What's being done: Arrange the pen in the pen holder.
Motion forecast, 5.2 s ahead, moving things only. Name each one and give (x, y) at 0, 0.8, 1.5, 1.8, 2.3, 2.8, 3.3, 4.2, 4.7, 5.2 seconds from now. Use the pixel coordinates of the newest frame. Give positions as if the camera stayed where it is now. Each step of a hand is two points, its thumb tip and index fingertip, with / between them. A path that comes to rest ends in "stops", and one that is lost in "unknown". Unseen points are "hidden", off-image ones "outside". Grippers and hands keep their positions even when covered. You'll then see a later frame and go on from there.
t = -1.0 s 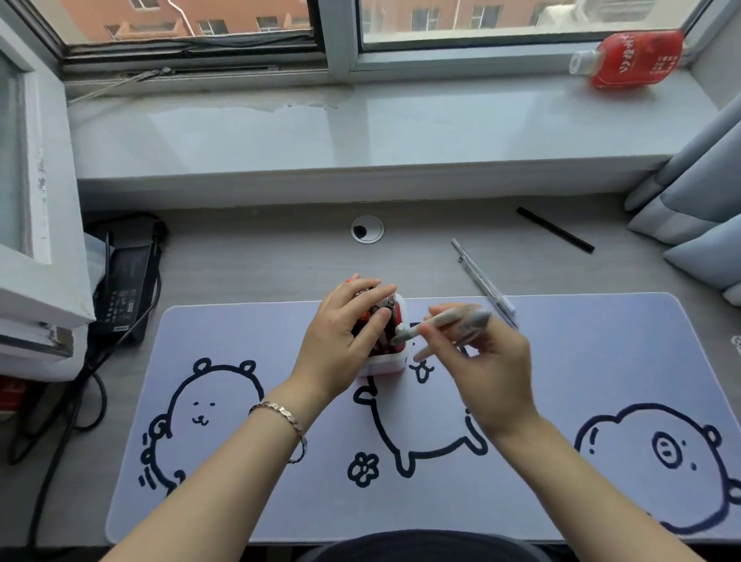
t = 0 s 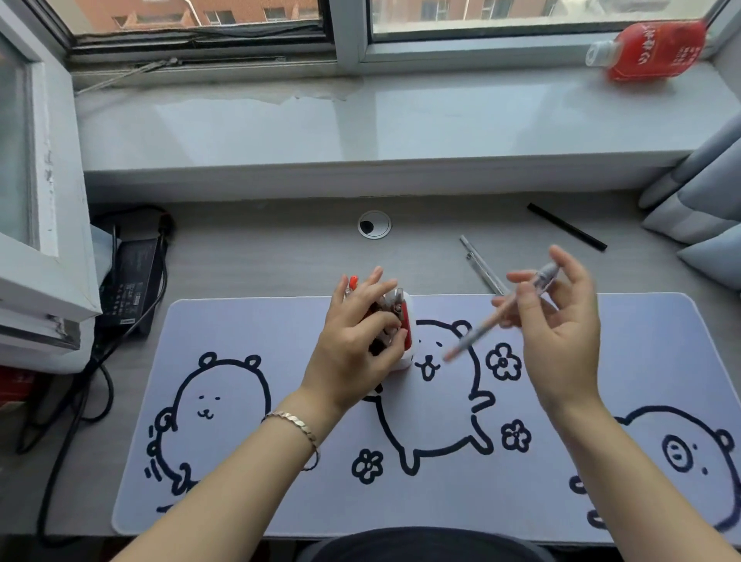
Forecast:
white pen holder full of pens: (389, 334) (394, 333) (392, 333) (391, 333) (382, 336) (393, 334) (391, 335) (382, 329) (437, 276) (402, 291)
black pen: (567, 227) (567, 227) (567, 227) (567, 227) (567, 227) (567, 227) (567, 227) (567, 227) (568, 222) (527, 256)
slim white pen: (486, 268) (486, 268) (490, 261) (536, 268) (411, 299) (517, 323) (474, 322) (403, 317) (472, 281) (438, 293)
clear pen with dark tip: (485, 280) (485, 280) (478, 295) (488, 268) (404, 329) hidden hidden hidden hidden hidden
grey gel pen: (501, 312) (402, 307) hidden hidden hidden hidden hidden hidden hidden hidden
left hand: (399, 327)/(391, 330) (394, 339)/(393, 286) (395, 337)/(397, 289) (396, 341)/(390, 302) (407, 331)/(408, 308) (395, 310)/(391, 312) (394, 328)/(396, 293) (405, 362)/(370, 271) (457, 318)/(442, 228) (423, 337)/(404, 251)
right hand: (526, 279)/(543, 245) (409, 304)/(394, 293) (474, 264)/(479, 273) (485, 266)/(491, 263) (400, 324)/(406, 331) (506, 318)/(483, 309) (492, 334)/(493, 336) (397, 322)/(402, 270) (583, 238)/(582, 227) (534, 266)/(526, 267)

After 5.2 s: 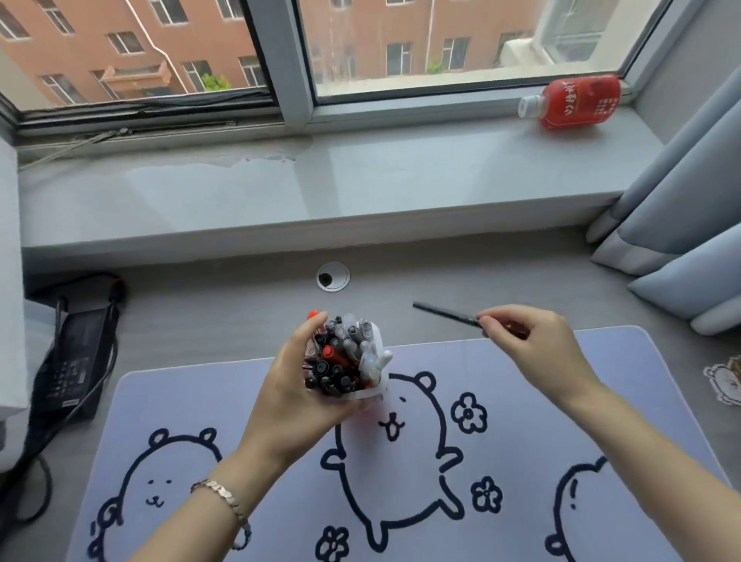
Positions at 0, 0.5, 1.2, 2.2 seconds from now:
white pen holder full of pens: (346, 362) (319, 396) (310, 390) (225, 324)
black pen: (465, 320) (351, 406) hidden hidden
left hand: (373, 406)/(343, 323) (342, 430)/(311, 352) (341, 421)/(305, 352) (229, 350)/(205, 274)
right hand: (481, 321)/(473, 322) (363, 387)/(366, 388) (321, 398)/(316, 362) (393, 361)/(380, 360)

